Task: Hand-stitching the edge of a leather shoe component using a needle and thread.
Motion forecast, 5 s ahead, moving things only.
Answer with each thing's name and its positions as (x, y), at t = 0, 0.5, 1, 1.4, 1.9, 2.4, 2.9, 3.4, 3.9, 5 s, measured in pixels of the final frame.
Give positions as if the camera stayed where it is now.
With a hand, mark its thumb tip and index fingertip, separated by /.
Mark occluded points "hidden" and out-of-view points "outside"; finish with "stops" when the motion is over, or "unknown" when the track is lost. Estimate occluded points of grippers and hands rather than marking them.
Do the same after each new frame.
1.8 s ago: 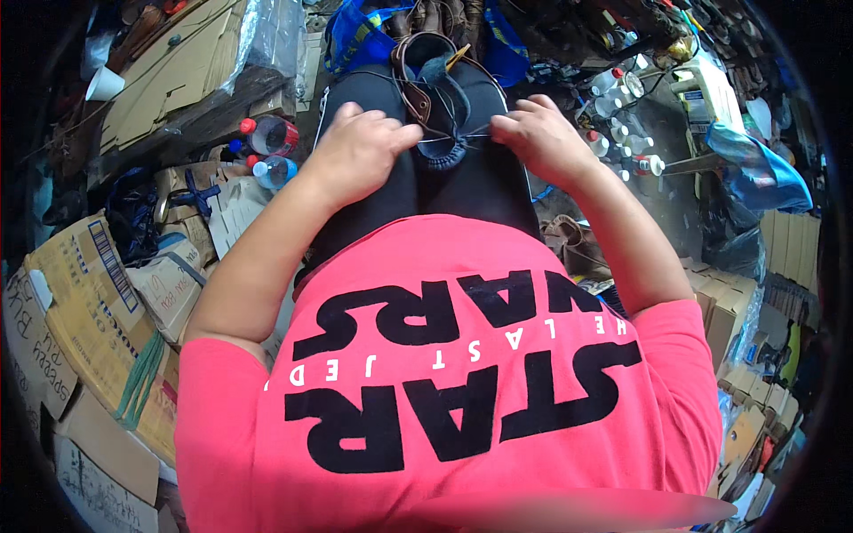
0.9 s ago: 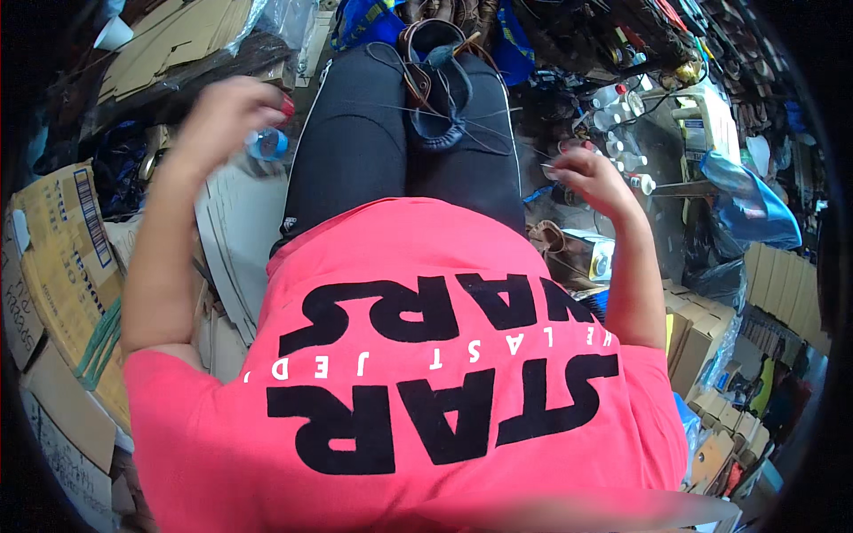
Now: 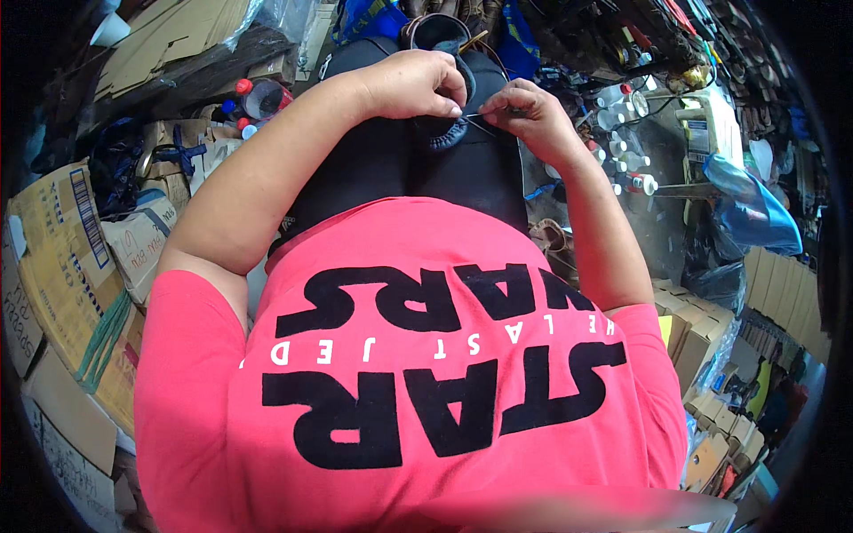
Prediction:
dark stitching thread: (480, 127) (459, 122) (453, 124) (449, 122) (468, 128) (473, 89) (452, 88) (462, 105) (403, 81) (403, 81)
steel sewing needle: (472, 115) (467, 120) (465, 122) (448, 109) hidden hidden hidden hidden hidden hidden
steel sewing needle: hidden hidden hidden hidden (496, 116) (539, 81) hidden hidden hidden hidden
left hand: (452, 113)/(452, 102) (446, 117)/(460, 113) (442, 122)/(463, 120) (438, 120)/(458, 113) (422, 116)/(428, 90) (424, 52)/(453, 66) (368, 34)/(359, 76) (285, 94)/(297, 83) (413, 43)/(382, 37) outside
right hand: (495, 118)/(487, 110) (482, 132)/(476, 121) (494, 136)/(475, 131) (486, 133)/(467, 128) (491, 112)/(482, 116) (561, 68)/(530, 65) (555, 81)/(549, 118) (571, 150)/(574, 122) (461, 106)/(473, 77) (446, 120)/(459, 123)

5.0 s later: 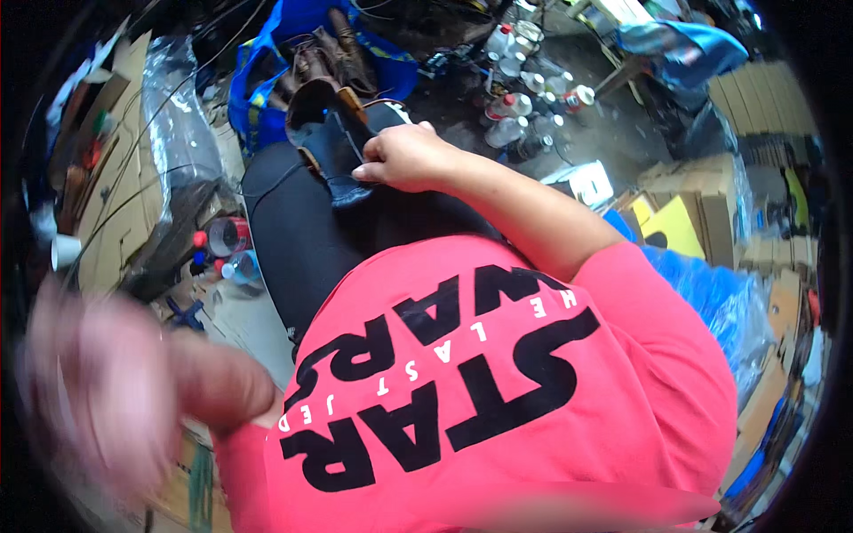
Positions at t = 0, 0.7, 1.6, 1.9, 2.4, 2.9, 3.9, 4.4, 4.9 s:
dark stitching thread: (277, 184) (277, 184) (277, 184) (277, 184) (305, 254) (297, 251) (287, 250) (292, 247) (311, 239)
left hand: (126, 218)/(102, 203) (114, 218)/(99, 203) (270, 227)/(249, 201) (358, 202)/(346, 189) (347, 174)/(353, 133) (362, 157)/(364, 148) (356, 159)/(370, 149) (359, 161)/(370, 150) (367, 169)/(382, 151)
right hand: (357, 178)/(373, 170) (345, 181)/(361, 172) (360, 182)/(377, 167) (384, 179)/(403, 165) (402, 162)/(391, 156) (402, 156)/(393, 152) (397, 160)/(387, 154) (395, 159)/(383, 156) (411, 158)/(397, 157)

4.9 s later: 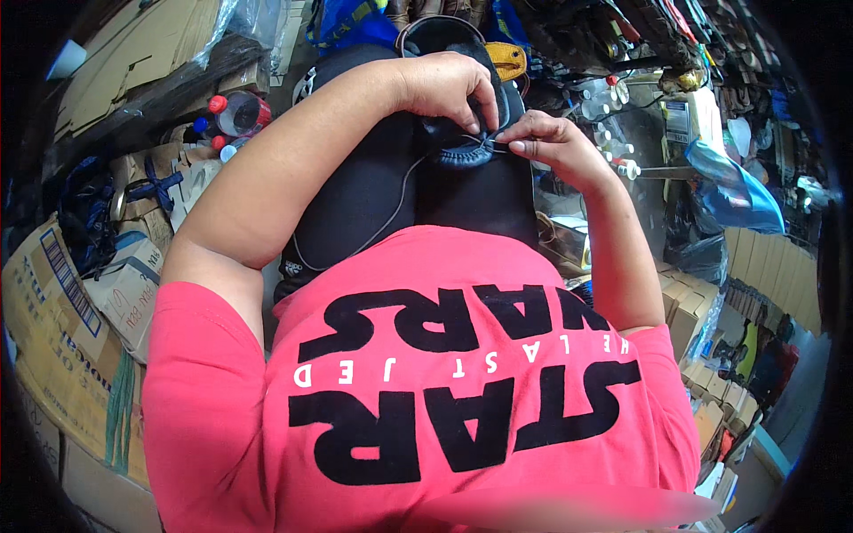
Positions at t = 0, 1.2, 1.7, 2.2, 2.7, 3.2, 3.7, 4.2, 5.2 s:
dark leather shoe upper: (467, 99) (450, 95) stops
dark stitching thread: (407, 176) (456, 125) (465, 130) (461, 129) (466, 135) stops
steel sewing needle: (490, 136) (433, 130) (446, 125) stops
left hand: (467, 133)/(489, 127) (409, 128)/(419, 122) (422, 128)/(431, 122) (420, 130)/(433, 127) (430, 121)/(436, 120) (409, 126)/(432, 126) (421, 128)/(435, 126) (423, 119)/(434, 120) (419, 138)/(424, 131)
right hand: (511, 151)/(499, 141) (499, 150)/(476, 136) (496, 148)/(476, 138) (495, 142)/(474, 134) (490, 140)/(469, 128) (488, 146)/(472, 129) (483, 143)/(469, 125) (483, 134)/(468, 122) (478, 144)/(470, 126)

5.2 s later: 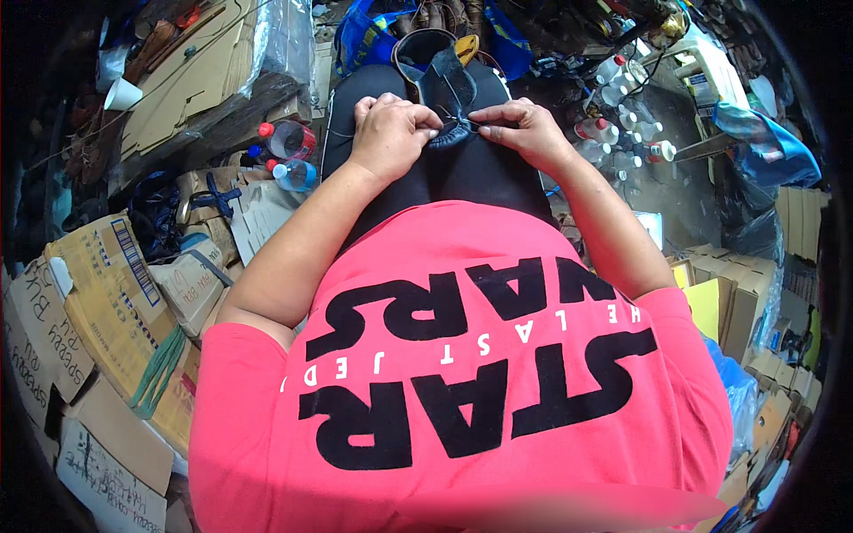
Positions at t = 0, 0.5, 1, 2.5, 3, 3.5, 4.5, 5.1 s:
dark stitching thread: (458, 116) (462, 116) (474, 117) (492, 119) (467, 115) (486, 114) (473, 116) (482, 115)
steel sewing needle: (449, 123) (468, 119) (486, 115) hidden hidden hidden hidden (479, 112)
steel sewing needle: (472, 123) (461, 121) (450, 120) hidden hidden hidden hidden hidden
left hand: (430, 133)/(434, 127) (449, 127)/(444, 116) (438, 121)/(434, 119) (445, 120)/(450, 122) (443, 121)/(446, 120) (333, 144)/(340, 140) (99, 177)/(88, 183) (457, 115)/(454, 105)
right hand: (484, 131)/(474, 116) (475, 123)/(473, 116) (492, 119)/(500, 118) (535, 104)/(533, 95) (495, 118)/(486, 115) (586, 112)/(584, 108) (684, 194)/(685, 192) (493, 110)/(485, 102)

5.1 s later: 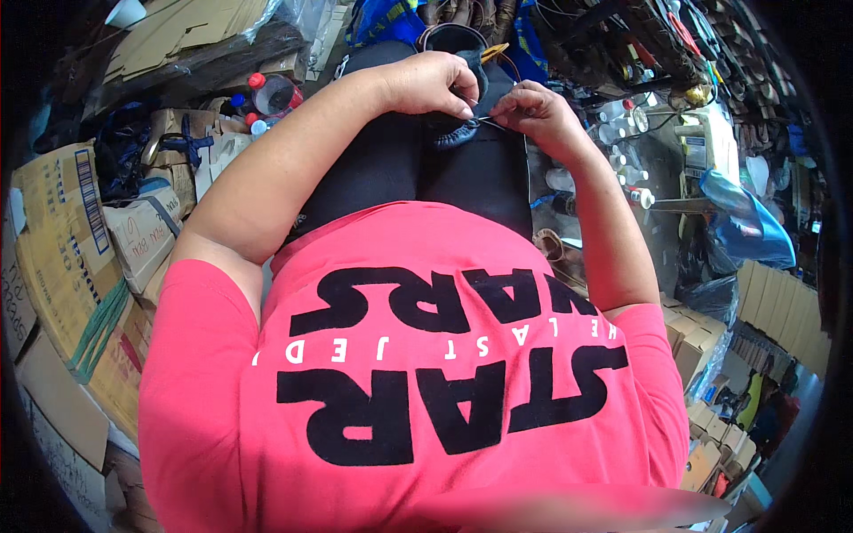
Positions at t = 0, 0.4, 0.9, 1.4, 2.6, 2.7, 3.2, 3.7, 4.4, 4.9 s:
dark leather shoe upper: (460, 88) (464, 83) (466, 83) (461, 88) (451, 85) (451, 85) (451, 85) (462, 81) (470, 87) (481, 83)
dark stitching thread: (490, 124) (472, 124) (466, 125) (460, 126) (488, 129) (488, 131) (485, 128) (411, 101) (411, 101) hidden
steel sewing needle: (485, 119) (480, 121) (475, 122) (469, 106) hidden hidden hidden hidden hidden hidden
left hand: (463, 116)/(463, 105) (460, 118)/(473, 115) (455, 121)/(474, 119) (454, 121)/(467, 110) (369, 19)/(345, 59) (342, 21)/(318, 59) (360, 10)/(353, 20) (422, 38)/(418, 28) (473, 75)/(481, 65) (490, 120)/(483, 102)
right hand: (500, 120)/(494, 110) (498, 132)/(490, 122) (505, 136)/(488, 127) (488, 137)/(482, 131) (569, 182)/(584, 197) (579, 189)/(590, 200) (566, 102)/(583, 63) (476, 124)/(494, 134) (476, 119)/(496, 121) (496, 146)/(514, 154)

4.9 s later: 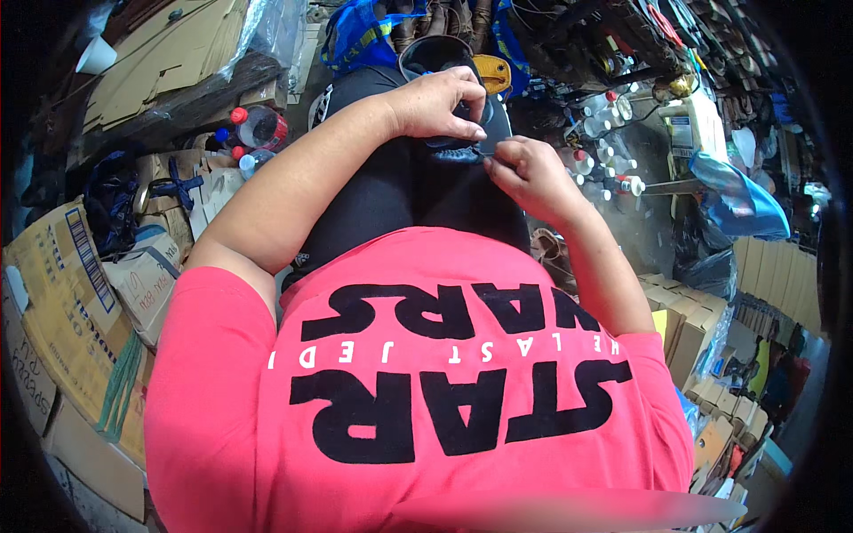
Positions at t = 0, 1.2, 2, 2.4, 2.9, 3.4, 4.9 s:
dark leather shoe upper: (467, 107) (452, 107) (453, 107) (451, 110) (449, 105) (453, 103) (459, 97)
steel sewing needle: hidden (478, 139) (477, 141) (471, 144) (429, 136) (449, 138) hidden
left hand: (478, 138)/(469, 119) (463, 127)/(472, 125) (457, 138)/(476, 131) (443, 96)/(473, 83) (408, 136)/(417, 130) (424, 136)/(438, 133) (448, 152)/(442, 142)
right hand: (487, 166)/(505, 171) (502, 146)/(492, 137) (493, 150)/(482, 140) (479, 152)/(478, 142) (490, 169)/(472, 149) (495, 148)/(476, 140) (463, 148)/(470, 147)

